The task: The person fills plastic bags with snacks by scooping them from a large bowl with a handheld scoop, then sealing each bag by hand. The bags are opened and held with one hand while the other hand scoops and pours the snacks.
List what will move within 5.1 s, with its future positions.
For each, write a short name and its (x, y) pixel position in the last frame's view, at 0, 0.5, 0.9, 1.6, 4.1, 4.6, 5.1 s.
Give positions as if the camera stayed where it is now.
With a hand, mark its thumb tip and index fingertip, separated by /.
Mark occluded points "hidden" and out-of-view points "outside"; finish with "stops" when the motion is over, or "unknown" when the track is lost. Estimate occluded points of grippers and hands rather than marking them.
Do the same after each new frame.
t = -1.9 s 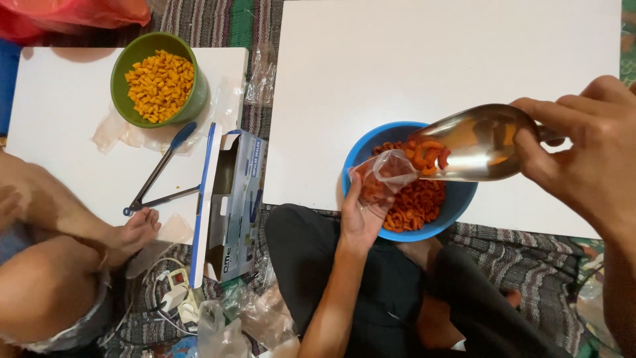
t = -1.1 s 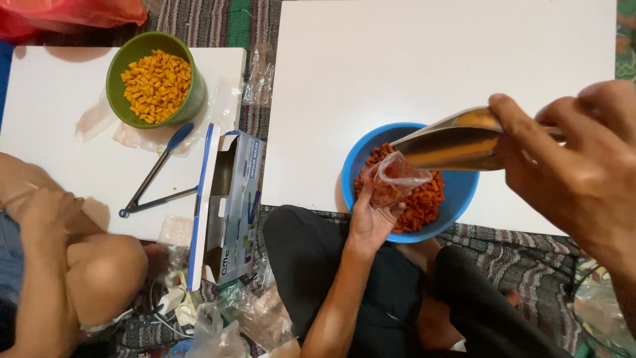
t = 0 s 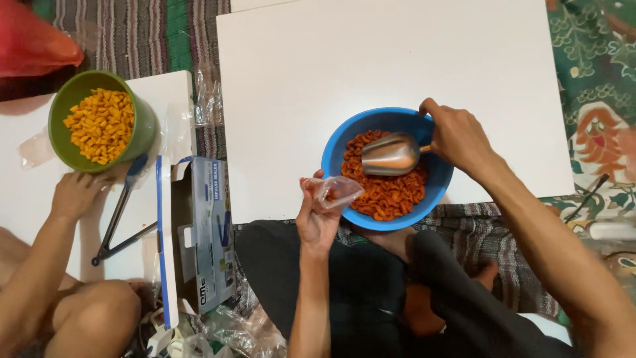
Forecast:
clear plastic bag of red snacks: (334, 193) (372, 165) (375, 169) (373, 175) hidden hidden (457, 144)
blue bowl of red snacks: (388, 169) (394, 155) stops
left hand: (300, 190)/(311, 172) (342, 171)/(356, 150) (354, 175)/(373, 160) (354, 177)/(363, 169) (27, 200)/(38, 195) (25, 202)/(30, 201) (36, 211)/(39, 202)
right hand: (439, 132)/(425, 114) (395, 211)/(387, 130) (388, 177)/(389, 171) (388, 184)/(382, 177) unknown

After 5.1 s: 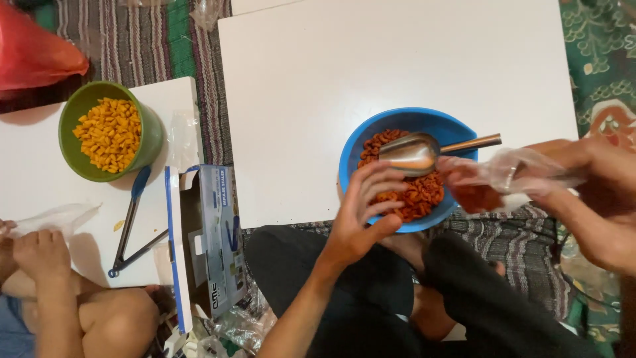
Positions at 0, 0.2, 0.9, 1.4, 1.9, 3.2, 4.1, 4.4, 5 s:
metal scoop: (421, 152) (421, 152) (421, 152) (421, 152) (422, 151) (430, 142) (469, 159) (507, 131) (414, 161)
clear plastic bag of red snacks: (491, 181) (460, 188) (395, 194) (389, 192) (360, 188) (356, 184) (382, 181) (384, 183) (376, 176)
left hand: (47, 228)/(49, 219) (90, 224)/(96, 205) (366, 191)/(379, 173) (363, 185)/(377, 170) (334, 183)/(354, 171) (331, 183)/(349, 170) (360, 179)/(366, 160) (355, 179)/(368, 161) (351, 188)/(359, 162)
right hand: (522, 191)/(517, 187) (495, 193)/(493, 173) (469, 192)/(456, 157) (415, 215)/(409, 199) (440, 154)/(460, 137) (447, 127)/(454, 117) (518, 127)/(505, 111) (559, 106)/(563, 83) (440, 176)/(436, 133)

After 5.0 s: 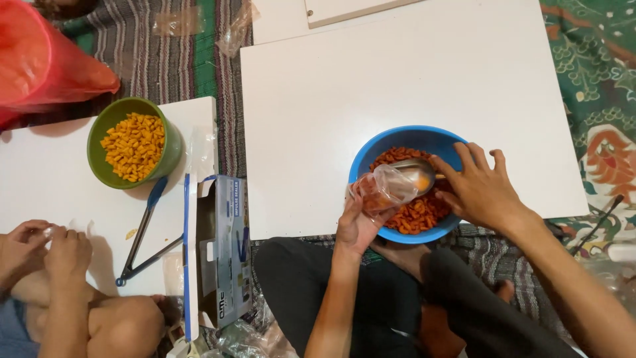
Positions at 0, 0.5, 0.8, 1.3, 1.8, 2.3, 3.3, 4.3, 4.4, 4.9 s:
clear plastic bag of red snacks: (383, 190) (387, 199) (394, 194) (394, 199) (390, 194) (385, 200) (396, 201) (367, 189) stops
left hand: (360, 200)/(367, 178) (367, 204)/(369, 182) (370, 204)/(372, 189) (378, 208)/(378, 180) (375, 205)/(375, 175) (367, 205)/(371, 182) (380, 205)/(387, 182) (349, 194)/(358, 177) stops
right hand: (442, 193)/(437, 155) (424, 182)/(419, 157) (434, 193)/(425, 155) (442, 182)/(443, 179) (478, 178)/(472, 180) outside (413, 196)/(406, 183) (426, 155)/(413, 149) stops

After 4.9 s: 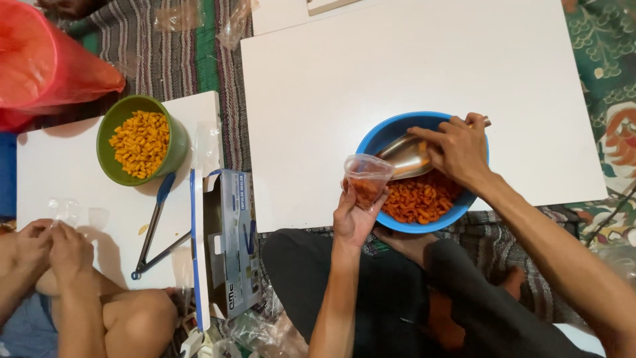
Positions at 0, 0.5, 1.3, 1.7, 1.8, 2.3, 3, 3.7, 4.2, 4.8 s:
metal scoop: (410, 154) (476, 134) (480, 128) (430, 157) (403, 169) stops
clear plastic bag of red snacks: (367, 180) (381, 180) (389, 183) (392, 184) (400, 187) (427, 247) (415, 254) (432, 169) (424, 187) (414, 179)
left hand: (349, 187)/(356, 170) (366, 191)/(366, 162) (373, 192)/(375, 162) (376, 194)/(376, 161) (380, 195)/(382, 162) (295, 305)/(300, 291) (254, 261)/(254, 236) (113, 247)/(148, 239) (425, 219)/(418, 173) (425, 208)/(419, 182)
right hand: (430, 141)/(414, 130) (513, 115)/(491, 101) (522, 114)/(486, 104) (430, 218)/(424, 139) (408, 207)/(401, 169) (424, 257)/(402, 247) (408, 264)/(397, 259) (444, 160)/(435, 156) (450, 177)/(427, 167) (428, 187)/(407, 168)

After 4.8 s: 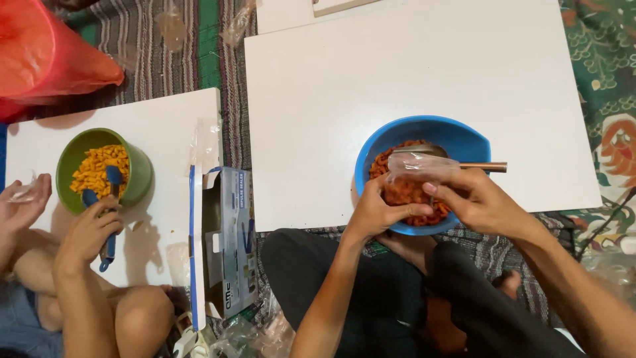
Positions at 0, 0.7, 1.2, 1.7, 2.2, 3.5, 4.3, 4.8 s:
clear plastic bag of red snacks: (415, 181) (419, 180) (417, 192) (418, 178) (391, 171) (322, 150) (317, 154) (317, 154)
left hand: (425, 210)/(420, 185) (428, 207)/(422, 191) (422, 210)/(423, 192) (414, 207)/(416, 191) (391, 187)/(398, 177) (335, 167)/(320, 154) (324, 195)/(306, 170) (90, 290)/(102, 280)
right hand: (430, 190)/(409, 170) (404, 183)/(404, 169) (417, 186)/(405, 167) (470, 154)/(458, 111) (491, 113)/(498, 86) (415, 170)/(419, 130) (448, 184)/(439, 164) (444, 196)/(434, 183)

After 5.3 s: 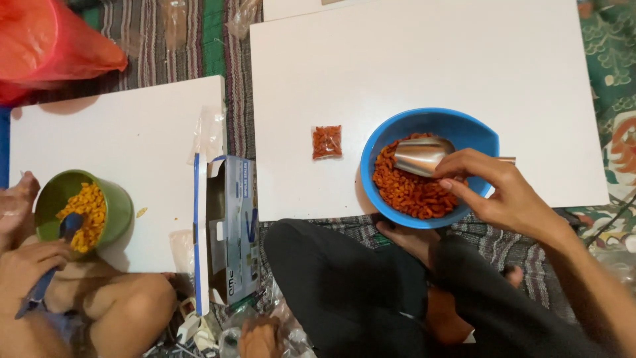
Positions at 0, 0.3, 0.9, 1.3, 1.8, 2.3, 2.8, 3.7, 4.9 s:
empty clear plastic bag: hidden hidden hidden (274, 327) (361, 220) (377, 214) (359, 194) (409, 206) (424, 199)
left hand: (235, 304)/(224, 295) (282, 324)/(286, 323) (259, 327)/(258, 303) (253, 328)/(257, 302) (325, 216)/(304, 199) (337, 206)/(316, 179) (366, 215)/(345, 193) (390, 203)/(395, 209) (392, 193)/(394, 184)
right hand: (447, 190)/(436, 178) (445, 194)/(435, 184) (448, 196)/(439, 185) (446, 199)/(436, 187) (388, 274)/(366, 204) (403, 236)/(389, 198) (411, 220)/(411, 198) (430, 193)/(423, 194) (450, 201)/(446, 189)

